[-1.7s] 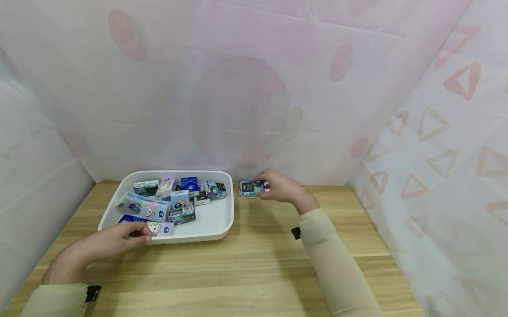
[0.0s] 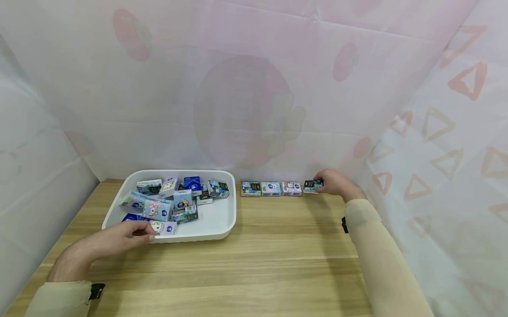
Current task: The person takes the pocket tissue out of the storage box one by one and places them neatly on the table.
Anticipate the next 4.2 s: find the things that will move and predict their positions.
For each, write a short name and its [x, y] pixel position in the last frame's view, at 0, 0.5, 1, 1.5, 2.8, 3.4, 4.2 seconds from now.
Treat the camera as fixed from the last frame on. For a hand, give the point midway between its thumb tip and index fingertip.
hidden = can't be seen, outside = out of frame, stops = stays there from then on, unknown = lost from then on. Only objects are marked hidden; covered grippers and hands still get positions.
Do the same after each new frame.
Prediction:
right hand: [307, 185] [309, 190] [307, 190] [305, 188] [296, 189] [266, 185] [216, 196]

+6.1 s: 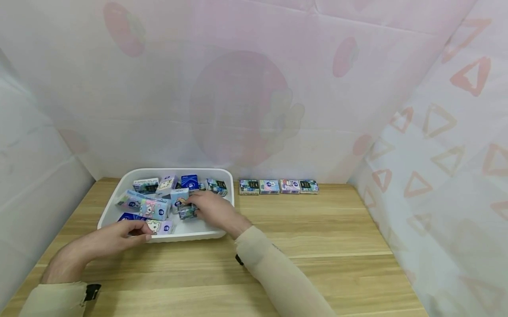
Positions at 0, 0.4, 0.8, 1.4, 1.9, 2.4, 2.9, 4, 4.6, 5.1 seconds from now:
dark blue-green and black tissue pack: [187, 211] [201, 200] [220, 188] [258, 176] [289, 175] [312, 177] [325, 179] [326, 185] stops
right hand: [185, 207] [199, 196] [217, 184] [253, 174] [282, 174] [305, 176] [319, 178] [325, 186] [324, 191] [323, 191]

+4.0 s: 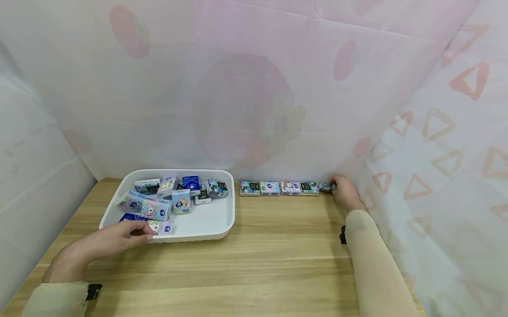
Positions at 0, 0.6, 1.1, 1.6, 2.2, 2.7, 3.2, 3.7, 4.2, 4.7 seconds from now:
right hand: [325, 188] [324, 193] [324, 193] [321, 190] [289, 183] [257, 184] [231, 186] [207, 191] [185, 197] [172, 198]

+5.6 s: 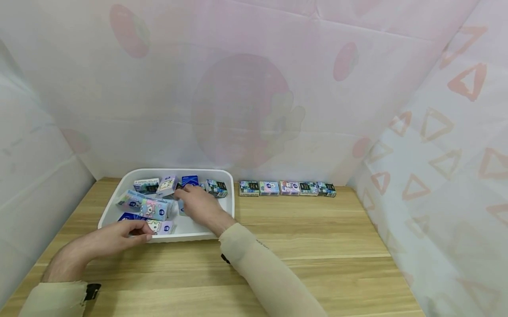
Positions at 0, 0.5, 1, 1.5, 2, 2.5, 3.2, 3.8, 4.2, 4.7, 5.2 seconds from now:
light blue tissue pack with orange cartoon: [182, 206] [196, 205] [210, 198] [226, 194] [241, 191] [249, 193] [250, 201] stops
right hand: [174, 202] [190, 198] [208, 191] [227, 187] [242, 184] [250, 188] [251, 195] [250, 197] [251, 190] [237, 187] [216, 191]

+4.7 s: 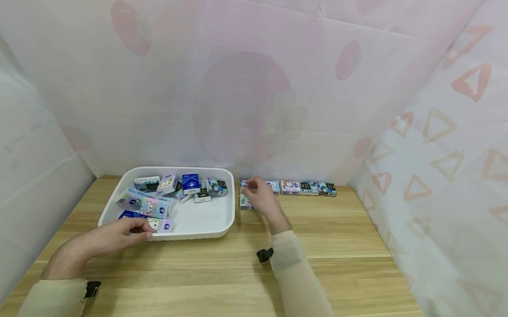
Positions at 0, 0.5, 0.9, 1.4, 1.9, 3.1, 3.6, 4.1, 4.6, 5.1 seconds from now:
light blue tissue pack with pink cartoon: [155, 207] [155, 207] [155, 207] [155, 207] [155, 207] [162, 207] [177, 202] [198, 197] [221, 192] [242, 189]
right hand: [238, 186] [217, 190] [192, 198] [169, 205] [158, 206] [161, 203] [178, 195] [198, 190] [222, 184] [243, 181]

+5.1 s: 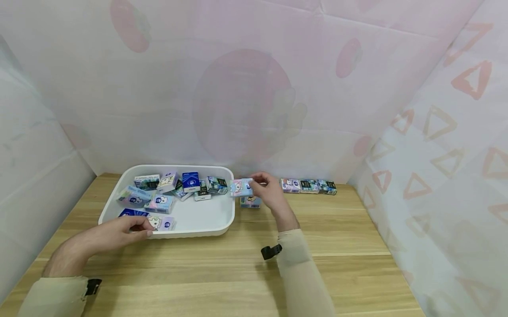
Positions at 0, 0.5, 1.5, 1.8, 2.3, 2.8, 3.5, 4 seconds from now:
light blue tissue pack with pink cartoon: [242, 188] [260, 186] [274, 197] stops
right hand: [243, 179] [261, 179] [275, 192] [273, 193] [273, 191] [261, 184] [224, 184] [199, 193]

